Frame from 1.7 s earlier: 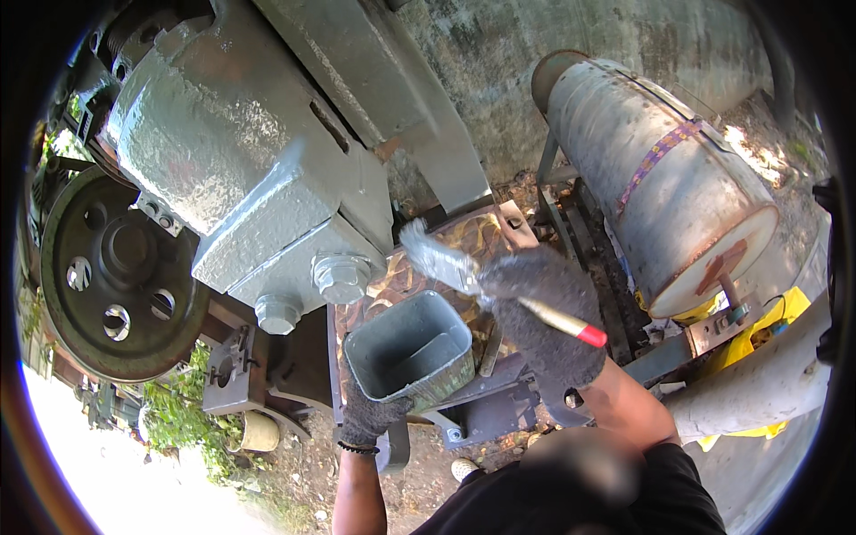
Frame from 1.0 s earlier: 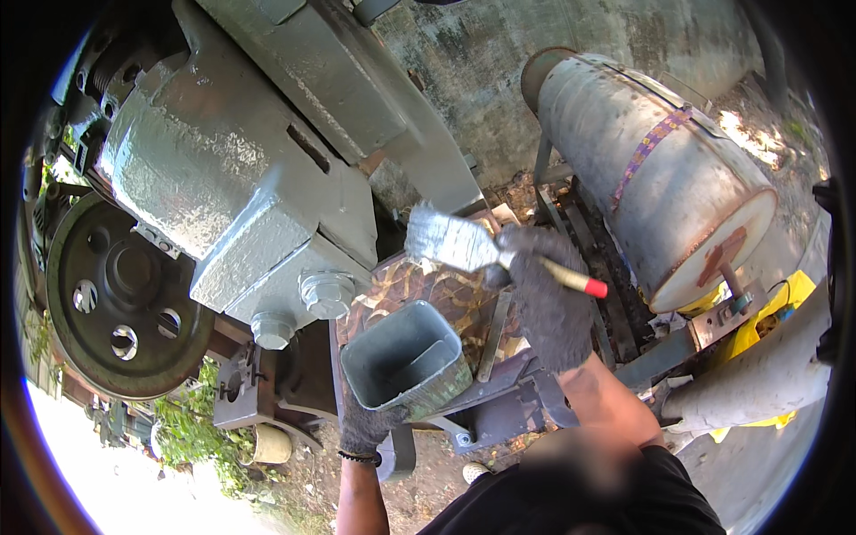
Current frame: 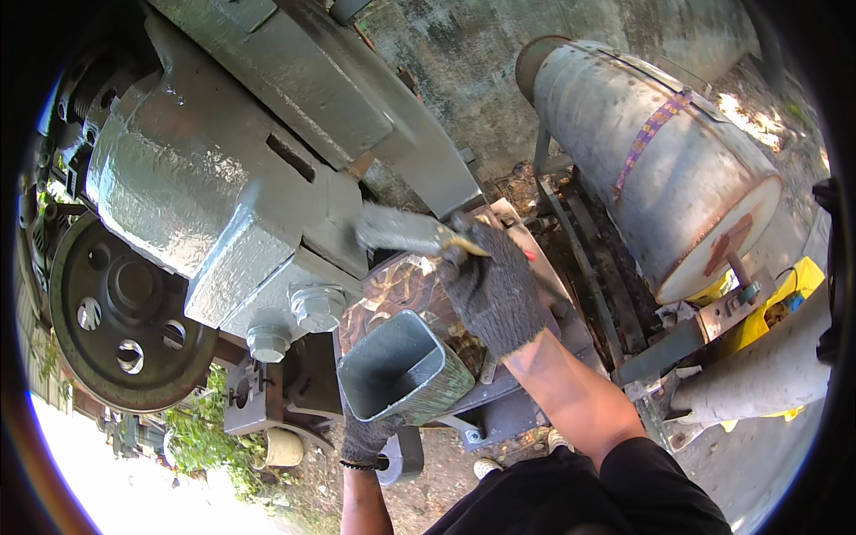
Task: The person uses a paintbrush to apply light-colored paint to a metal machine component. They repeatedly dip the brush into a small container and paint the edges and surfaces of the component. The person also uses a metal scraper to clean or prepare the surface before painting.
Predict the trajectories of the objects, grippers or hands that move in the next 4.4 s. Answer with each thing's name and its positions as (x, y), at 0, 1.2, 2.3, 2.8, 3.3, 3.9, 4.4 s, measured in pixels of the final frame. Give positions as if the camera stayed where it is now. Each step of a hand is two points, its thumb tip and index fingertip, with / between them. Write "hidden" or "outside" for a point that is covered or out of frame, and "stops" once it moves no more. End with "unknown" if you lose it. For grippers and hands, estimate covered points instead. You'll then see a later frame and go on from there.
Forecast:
paintbrush with red-tipped wooden handle: (444, 239) (423, 212) (408, 206) (404, 207) (419, 224) (516, 309) (596, 365)
right hand: (484, 229)/(466, 229) (461, 210)/(442, 212) (440, 213)/(428, 213) (435, 205)/(425, 205) (450, 219)/(438, 215) (546, 302)/(532, 292) (633, 359)/(607, 349)

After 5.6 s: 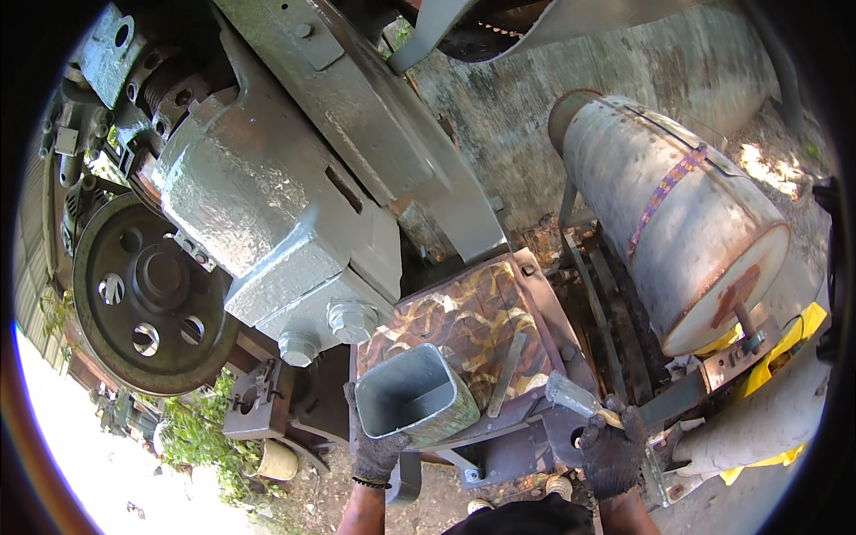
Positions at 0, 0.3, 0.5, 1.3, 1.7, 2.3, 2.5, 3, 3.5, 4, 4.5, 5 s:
paintbrush with red-tipped wooden handle: (598, 409) (587, 404) (578, 399) (595, 410) (538, 374) (452, 257) (454, 270) (437, 343) (375, 410) (409, 369) (503, 507) (522, 527)
green rectangular paint container: (415, 397) (414, 401) (415, 399) (415, 395) (409, 397) (410, 398) (389, 408) (357, 417) (341, 430) (332, 438) (362, 420) (396, 435)
left hand: (421, 424)/(371, 379) (416, 430)/(386, 392) (419, 436)/(392, 398) (417, 428)/(391, 392) (410, 438)/(388, 406) (406, 439)/(385, 412) (374, 446)/(375, 436) (346, 452)/(331, 426) (326, 459)/(319, 430) (343, 457)/(344, 447) (380, 443)/(380, 414) (380, 461)/(381, 407)
right hand: (633, 411)/(614, 403) (625, 402)/(605, 398) (618, 394)/(596, 391) (632, 415)/(611, 400) (563, 387)/(547, 371) (467, 258)/(458, 244) (469, 268)/(458, 255) (465, 354)/(453, 331) (383, 418)/(386, 400) (405, 390)/(404, 362) (480, 517)/(497, 500) outside/(523, 533)

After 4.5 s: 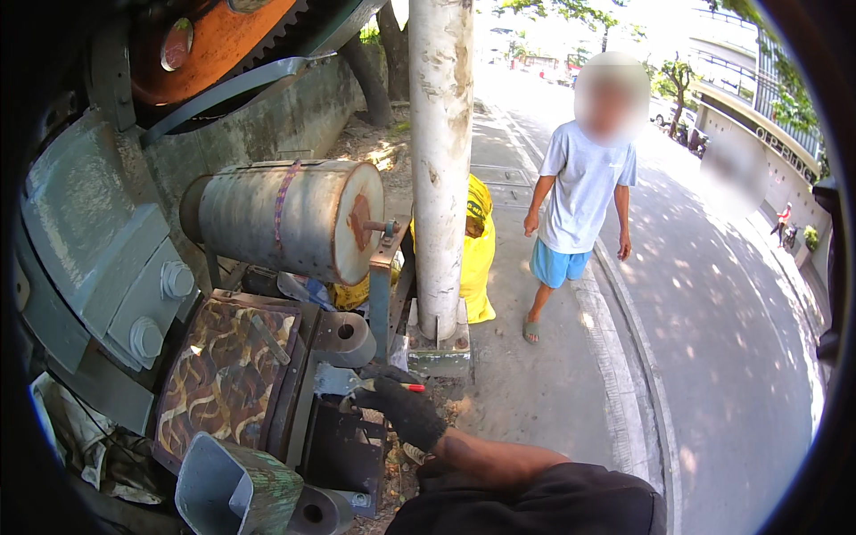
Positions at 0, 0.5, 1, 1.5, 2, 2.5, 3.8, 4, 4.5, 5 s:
paintbrush with red-tipped wooden handle: (366, 384) (390, 371) (406, 342) (368, 345) (318, 358) (223, 376) (252, 417) (303, 347) (411, 330) (465, 327)
green rectangular paint container: (237, 490) (257, 419) (231, 399) (218, 390) (221, 399) stops
left hand: (271, 498)/(240, 476) (280, 466)/(229, 433) (271, 422)/(211, 407) (259, 407)/(202, 399) (294, 514)/(250, 510) outside outside outside outside (273, 504)/(231, 513)
right hand: (370, 404)/(360, 391) (397, 387)/(397, 373) (436, 336)/(418, 332) (393, 337)/(376, 330) (342, 344)/(324, 340) (241, 375)/(227, 359) (267, 404)/(249, 399) (317, 323)/(298, 333) (433, 315)/(423, 322) (485, 316)/(472, 321)

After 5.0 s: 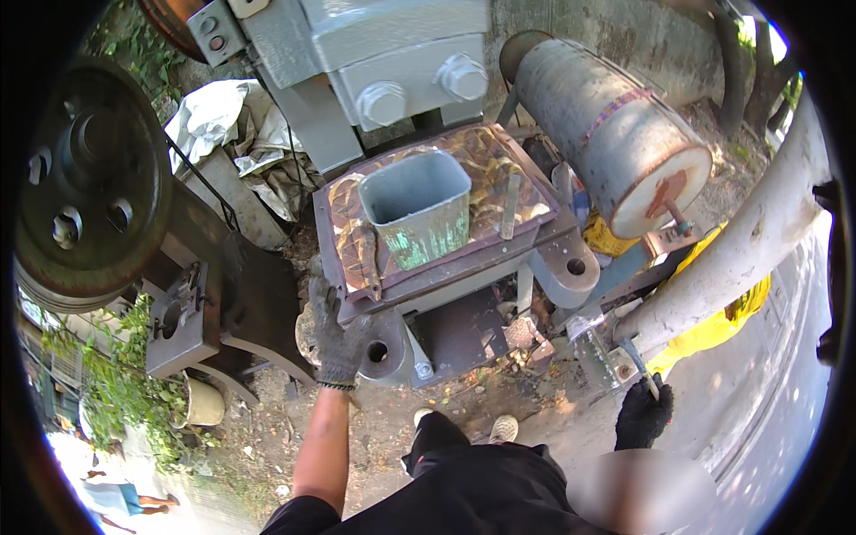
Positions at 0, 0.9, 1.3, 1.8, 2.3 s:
paintbrush with red-tipped wooden handle: (646, 374) (522, 184) (505, 168) (520, 164) (504, 187)
left hand: (361, 313)/(321, 285) (387, 488)/(365, 477) (385, 507)/(363, 500) (390, 484)/(369, 474) (393, 497)/(372, 486)
right hand: (666, 387)/(655, 378) (525, 193)/(521, 176) (505, 171)/(503, 159) (524, 164)/(516, 151) (509, 194)/(502, 172)

